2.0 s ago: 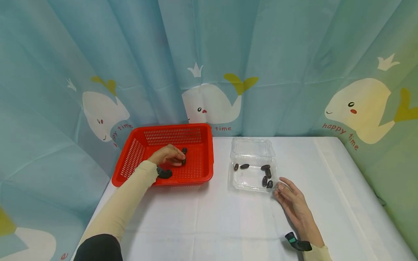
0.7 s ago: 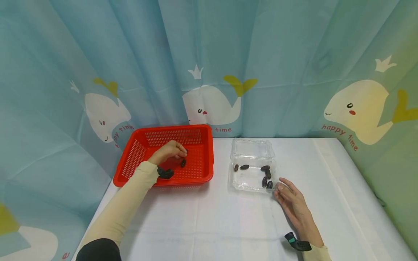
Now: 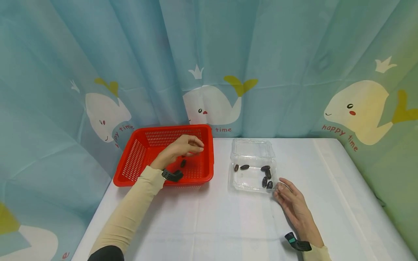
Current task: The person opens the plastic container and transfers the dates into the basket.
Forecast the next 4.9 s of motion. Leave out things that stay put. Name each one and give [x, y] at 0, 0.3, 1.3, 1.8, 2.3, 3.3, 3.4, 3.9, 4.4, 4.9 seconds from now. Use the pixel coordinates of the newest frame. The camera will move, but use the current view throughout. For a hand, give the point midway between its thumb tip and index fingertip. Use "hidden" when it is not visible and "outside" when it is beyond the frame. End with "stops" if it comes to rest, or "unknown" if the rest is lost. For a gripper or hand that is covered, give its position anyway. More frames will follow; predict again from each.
dark brown date: [265, 182] [265, 182] [265, 182] [265, 182] [265, 182] [265, 180] [265, 180] [265, 177] [266, 167] [258, 158]
left hand: [202, 149] [213, 150] [242, 163] [255, 171] [266, 179] [266, 184] [265, 183] [265, 180] [267, 167] [260, 158]

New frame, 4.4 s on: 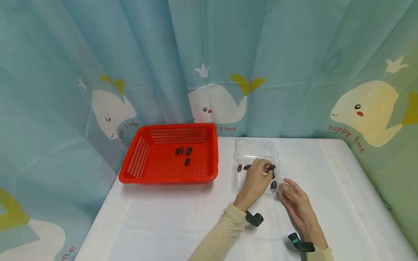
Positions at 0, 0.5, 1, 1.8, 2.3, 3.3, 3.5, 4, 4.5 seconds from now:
dark brown date: [271, 167] [264, 158] [247, 149] [202, 133] [184, 133] [174, 140] [172, 141] [171, 146] [172, 151]
left hand: [271, 168] [265, 158] [248, 149] [203, 134] [184, 135] [172, 141] [168, 141] [169, 147] [172, 151]

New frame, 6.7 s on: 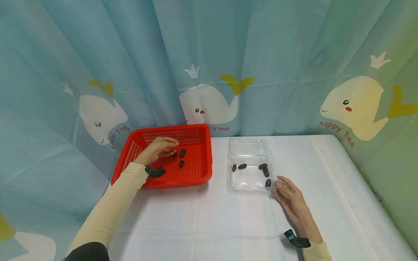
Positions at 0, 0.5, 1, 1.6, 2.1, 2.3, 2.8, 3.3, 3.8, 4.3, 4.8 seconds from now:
left hand: [177, 143] [188, 135] [209, 132] [236, 141] [248, 156] [251, 160] [258, 169] [263, 176] [267, 179] [268, 182] [271, 184]

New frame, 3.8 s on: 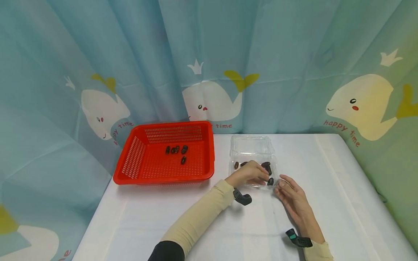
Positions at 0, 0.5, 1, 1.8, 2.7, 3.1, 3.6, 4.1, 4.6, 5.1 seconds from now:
dark brown date: [270, 181] [271, 181] [272, 182] [266, 178] [255, 167] [241, 158] [213, 150] [187, 147] [176, 151] [176, 157]
left hand: [269, 178] [271, 181] [273, 183] [270, 175] [257, 164] [243, 155] [213, 147] [187, 143] [176, 147] [174, 154]

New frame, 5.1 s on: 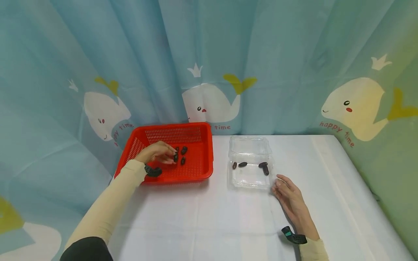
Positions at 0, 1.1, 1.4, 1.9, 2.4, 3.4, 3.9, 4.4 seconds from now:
left hand: [174, 154] [175, 158] [175, 159] [172, 155] [173, 153] [200, 149] [208, 149] [224, 155]

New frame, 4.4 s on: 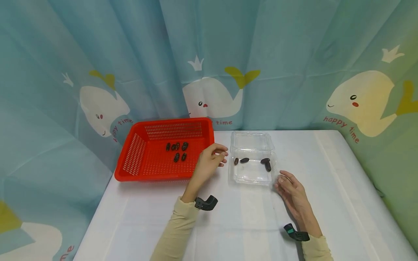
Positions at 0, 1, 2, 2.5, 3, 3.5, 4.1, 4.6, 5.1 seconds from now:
dark brown date: [265, 161] [265, 161] [265, 161] [269, 163] [269, 162] [269, 162] [269, 162] [269, 160] [267, 148]
left hand: [226, 152] [255, 159] [263, 162] [266, 164] [269, 164] [269, 165] [266, 167] [268, 163] [266, 150]

